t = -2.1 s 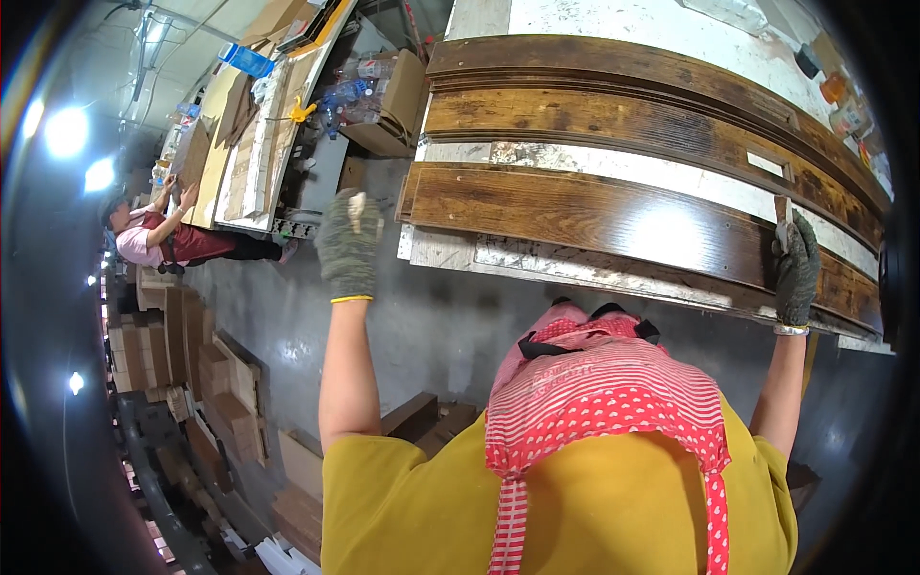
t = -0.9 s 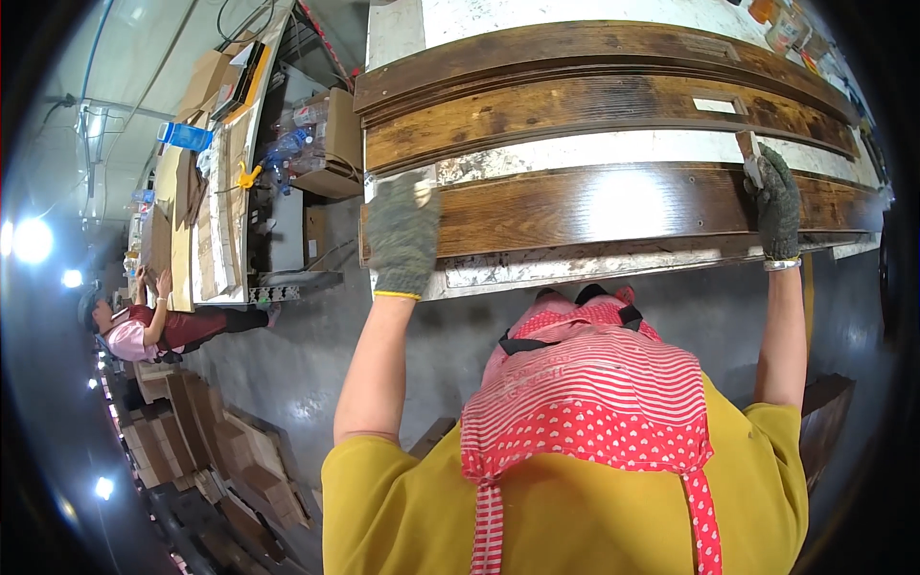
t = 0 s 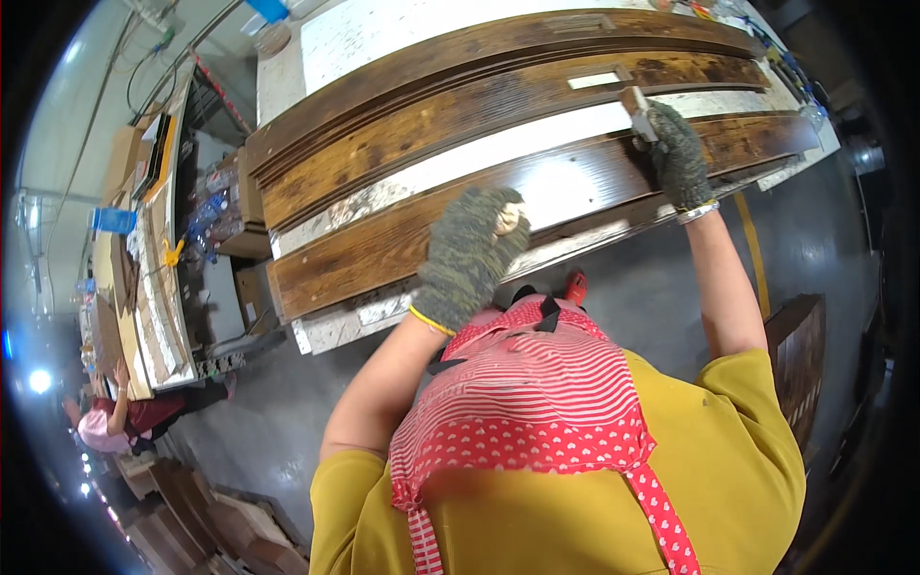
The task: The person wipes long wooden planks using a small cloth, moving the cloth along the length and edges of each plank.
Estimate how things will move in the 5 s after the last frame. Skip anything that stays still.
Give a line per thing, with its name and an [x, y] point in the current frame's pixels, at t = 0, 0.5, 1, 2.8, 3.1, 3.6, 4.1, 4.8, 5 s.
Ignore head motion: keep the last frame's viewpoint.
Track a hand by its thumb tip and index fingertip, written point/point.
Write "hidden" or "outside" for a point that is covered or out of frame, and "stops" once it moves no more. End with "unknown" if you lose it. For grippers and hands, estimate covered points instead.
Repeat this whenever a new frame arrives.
long dark-stained wooden plank: [589, 178] [614, 169] [598, 185] [595, 176] [635, 160] [645, 175] [654, 163] [687, 158] [694, 148]
small stained wiping cloth: [507, 220] [551, 207] [413, 264] [447, 236] [522, 205] [509, 212] [617, 184] [652, 172] [719, 167]
small sanding block: [637, 112] [644, 114] [504, 163] [551, 152] [541, 159] [617, 137] [661, 127] [727, 116] [712, 120]
left hand: [520, 230]/[514, 206] [564, 216]/[549, 203] [420, 244]/[407, 246] [458, 248]/[453, 231] [530, 211]/[513, 198] [508, 227]/[510, 206] [616, 189]/[602, 175] [659, 181]/[645, 167] [718, 171]/[705, 158]
right hand: [656, 119]/[643, 106] [657, 128]/[650, 109] [529, 167]/[512, 149] [552, 164]/[551, 158] [558, 169]/[559, 164] [630, 143]/[632, 136] [673, 134]/[676, 132] [727, 117]/[729, 121] [721, 122]/[723, 123]

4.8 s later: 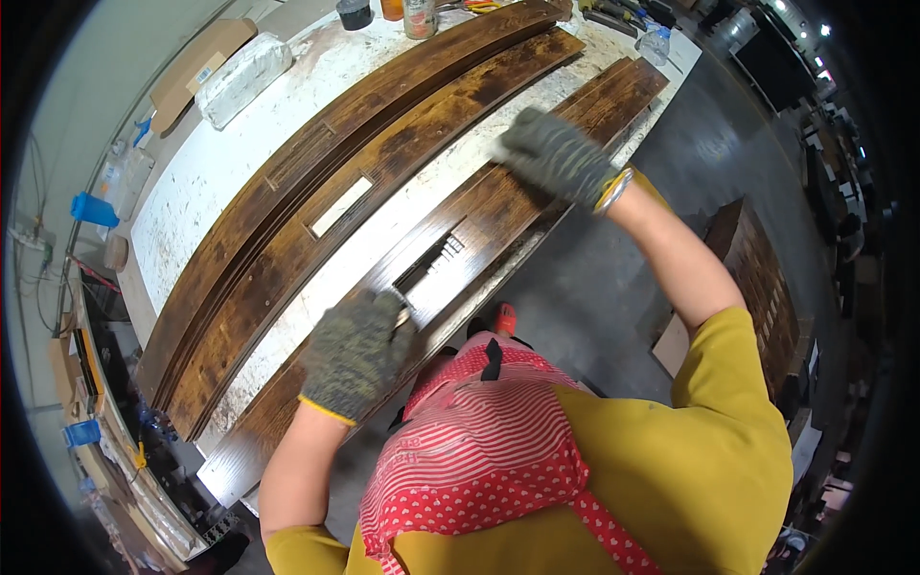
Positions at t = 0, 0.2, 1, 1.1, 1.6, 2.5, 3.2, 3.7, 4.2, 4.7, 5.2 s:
long dark-stained wooden plank: [446, 262] [452, 243] [482, 210] [483, 205] [480, 202] [478, 218] [496, 203] [523, 175] [540, 157] [551, 146] [550, 149]
small stained wiping cloth: [402, 313] [496, 242] [488, 234] [488, 234] [486, 235] [476, 235] [464, 239] hidden hidden hidden [539, 201]
small sanding block: [500, 151] [483, 166] [527, 137] [578, 100] [585, 106] [540, 119] [518, 144] [560, 93] [608, 64] [632, 55] [630, 51]
left hand: [412, 323]/[395, 309] [492, 253]/[474, 241] [496, 241]/[480, 233] [497, 239]/[481, 231] [491, 240]/[474, 235] [482, 238]/[466, 233] [472, 244]/[457, 235] [506, 187]/[488, 182] [531, 170]/[517, 171] [533, 170]/[516, 168] [525, 168]/[507, 168]
right hand: [498, 156]/[509, 150] [494, 165]/[502, 158] [536, 144]/[536, 134] [576, 112]/[578, 102] [603, 103]/[580, 96] [556, 124]/[537, 115] [535, 139]/[518, 135] [577, 90]/[551, 83] [618, 64]/[606, 59] [636, 57]/[627, 51] [637, 58]/[624, 46]

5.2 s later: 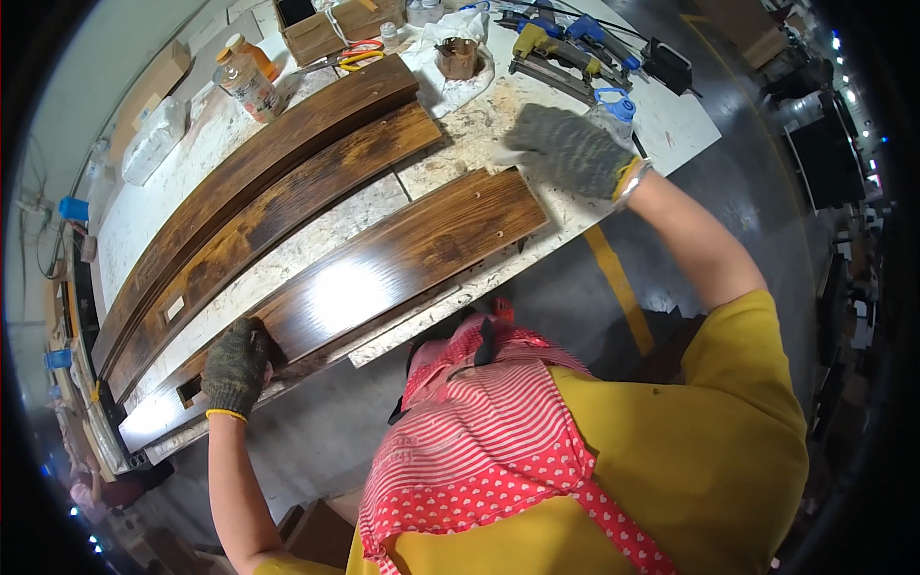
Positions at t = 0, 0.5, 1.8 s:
long dark-stained wooden plank: [331, 299] [313, 306] [270, 340]
small stained wiping cloth: [266, 371] hidden [333, 342]
small sanding block: [512, 155] [467, 148] [478, 151]
left hand: [260, 337]/[256, 328] [248, 339]/[242, 340] [307, 325]/[316, 311]
right hand: [518, 170]/[508, 144] [489, 151]/[470, 140] [515, 181]/[478, 147]

